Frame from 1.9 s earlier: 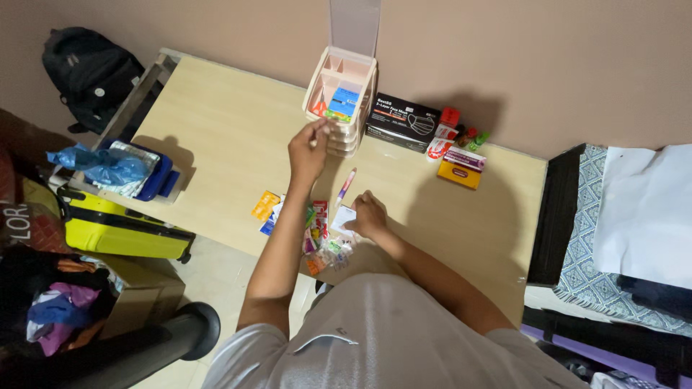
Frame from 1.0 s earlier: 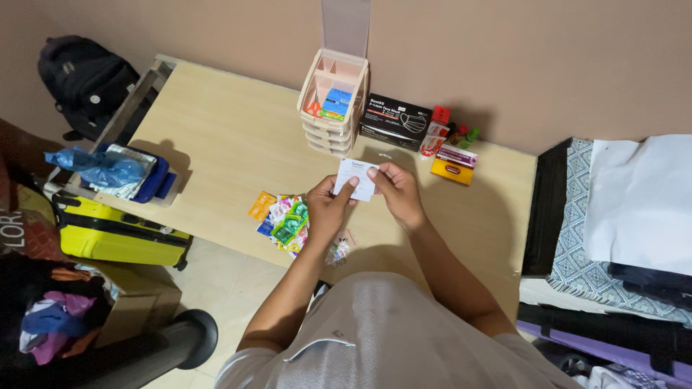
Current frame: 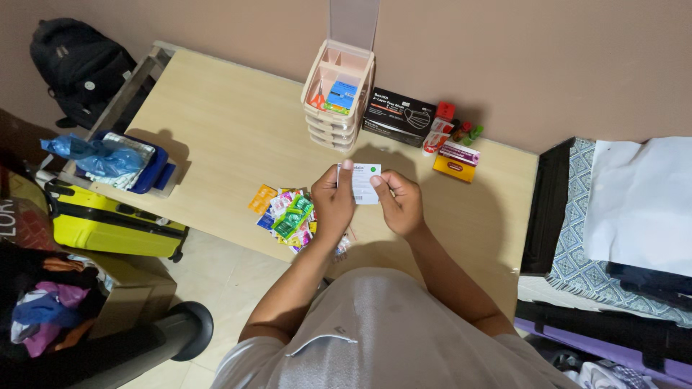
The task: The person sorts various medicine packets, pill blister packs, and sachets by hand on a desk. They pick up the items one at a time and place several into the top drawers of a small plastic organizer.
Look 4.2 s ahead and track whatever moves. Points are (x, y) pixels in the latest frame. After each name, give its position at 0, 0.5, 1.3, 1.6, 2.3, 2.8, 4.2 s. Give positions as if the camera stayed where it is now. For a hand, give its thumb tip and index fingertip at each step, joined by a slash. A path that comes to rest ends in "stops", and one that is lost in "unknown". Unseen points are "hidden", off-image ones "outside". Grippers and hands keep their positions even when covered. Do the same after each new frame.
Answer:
white Diatabs medicine packet: (361, 183) (375, 173) (375, 170) (376, 171) (372, 178) (373, 173) (364, 165)
left hand: (349, 162)/(357, 179) (354, 176)/(360, 178) (352, 181)/(358, 177) (354, 184)/(359, 176) (352, 184)/(352, 182) (343, 189)/(349, 182) (343, 177)/(351, 175)
right hand: (374, 180)/(370, 186) (393, 169)/(384, 175) (391, 178)/(387, 182) (390, 180)/(385, 182) (390, 181)/(385, 181) (398, 166)/(390, 175) (380, 175)/(377, 174)

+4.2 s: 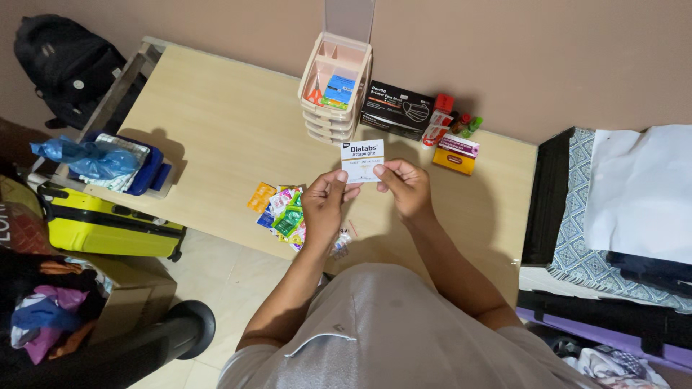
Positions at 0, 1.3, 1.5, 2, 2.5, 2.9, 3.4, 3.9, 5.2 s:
white Diatabs medicine packet: (362, 161) (335, 90) (337, 93) (338, 90) (333, 85) stops
pink and purple pen-shaped tube: hidden (339, 176) (339, 176) (339, 176) (347, 167) (359, 167) (387, 173) (418, 173) (395, 85)
left hand: (342, 174)/(350, 171) (327, 93)/(320, 93) (330, 93)/(320, 94) (320, 71)/(316, 79) (352, 168)/(343, 166) (355, 177)/(351, 176) (388, 181)/(387, 171) (355, 154)/(354, 150) (363, 192)/(361, 186)
right hand: (379, 170)/(376, 170) (406, 194)/(405, 192) (405, 193)/(405, 192) (407, 192)/(405, 190) (392, 204)/(388, 202) (388, 204)/(385, 202) (397, 194)/(398, 186) (429, 190)/(432, 183) (412, 92)/(409, 91)

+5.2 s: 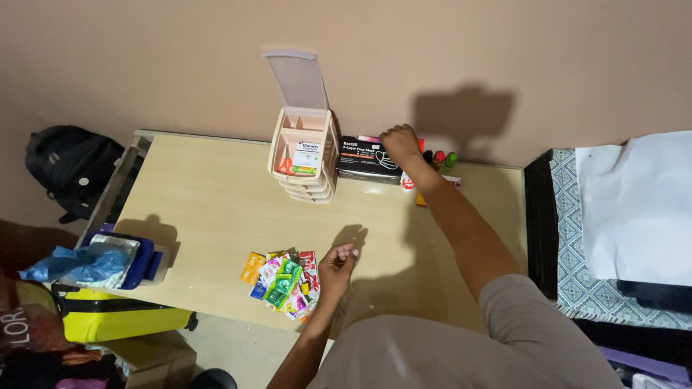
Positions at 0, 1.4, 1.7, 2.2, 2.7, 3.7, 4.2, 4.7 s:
small green and white blister pack: (325, 306) (325, 306) (325, 306) (325, 306) hidden hidden hidden (344, 257)
clear bag with yellow pills: hidden hidden hidden (333, 288) (343, 275) (366, 268) stops
left hand: (355, 253)/(353, 246) (309, 289)/(308, 284) (282, 301)/(281, 296) (263, 315)/(262, 309) (269, 319)/(269, 313) (336, 283)/(334, 277) (332, 291)/(336, 288) (344, 259)/(336, 253)
right hand: (390, 143)/(388, 143) (355, 246)/(355, 240) (346, 267)/(346, 259) (339, 286)/(345, 266) (351, 268)/(353, 265) (371, 270)/(370, 262) (372, 272)/(370, 262) (349, 247)/(348, 245)

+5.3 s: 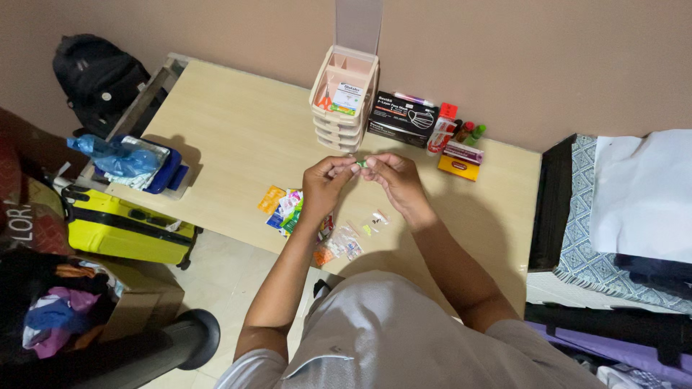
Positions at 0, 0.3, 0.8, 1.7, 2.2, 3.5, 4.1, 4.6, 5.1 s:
small green and white blister pack: (362, 164) (362, 161) (356, 159) (344, 105) (340, 107) hidden hidden hidden hidden
clear bag with yellow pills: (373, 224) (373, 224) (373, 224) (373, 224) (373, 224) (363, 207) (357, 178) (351, 165) (366, 117)
left hand: (355, 168)/(354, 159) (356, 171)/(354, 157) (345, 157)/(347, 156) (311, 167)/(305, 154) (307, 169)/(301, 158) (365, 210)/(359, 191) (340, 179)/(354, 176) (332, 174)/(342, 169) (337, 185)/(339, 173)
right hand: (373, 161)/(367, 162) (369, 162)/(368, 154) (364, 157)/(361, 153) (342, 107)/(342, 103) (359, 126)/(363, 122) (368, 200)/(366, 189) (363, 158)/(362, 149) (359, 155)/(353, 141) (372, 104)/(372, 102)

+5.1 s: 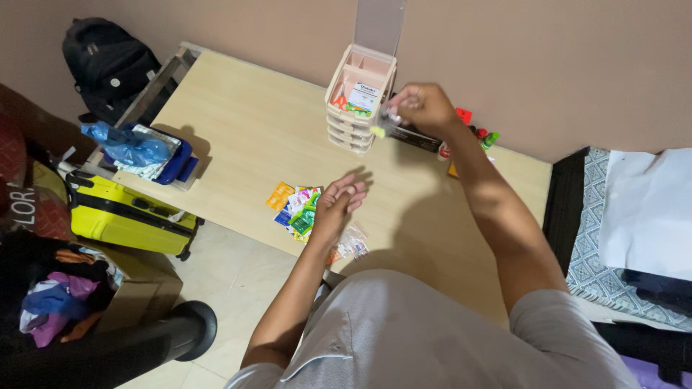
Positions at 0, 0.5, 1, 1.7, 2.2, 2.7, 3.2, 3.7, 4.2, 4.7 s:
clear bag with yellow pills: (384, 121) (350, 80) (340, 91) (337, 90) (334, 108) (345, 102) (345, 94) stops
left hand: (352, 190)/(354, 177) (334, 197)/(334, 185) (321, 197)/(321, 186) (317, 169)/(310, 158) (329, 120)/(327, 106) (332, 109)/(333, 104) (330, 102)/(330, 97) (338, 96)/(337, 91) (335, 102)/(337, 105) (327, 108)/(322, 107)
right hand: (393, 109)/(393, 107) (361, 76)/(358, 72) (348, 82)/(342, 81) (336, 81)/(326, 73) (343, 108)/(337, 83) (348, 103)/(344, 97) (355, 90)/(353, 81) (402, 164)/(403, 159) (412, 191)/(413, 187) (378, 229)/(380, 218)

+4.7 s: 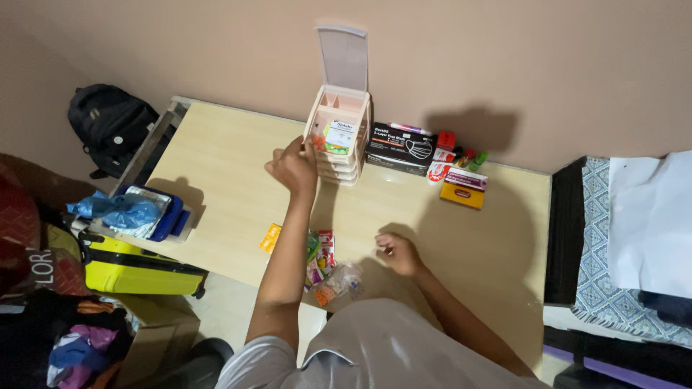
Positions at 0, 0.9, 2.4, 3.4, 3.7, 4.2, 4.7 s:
clear bag with pale pink pills: (350, 283) (364, 233) (350, 213) (333, 131) stops
left hand: (308, 142)/(303, 141) (322, 229)/(323, 217) (337, 212)/(340, 204) (314, 220)/(309, 206) (303, 228)/(298, 216) stops
right hand: (375, 252)/(376, 241) (368, 226)/(367, 225) (359, 207)/(358, 204) (343, 130)/(343, 126) (336, 125)/(332, 126) (331, 133)/(329, 132) (337, 129)/(336, 131)

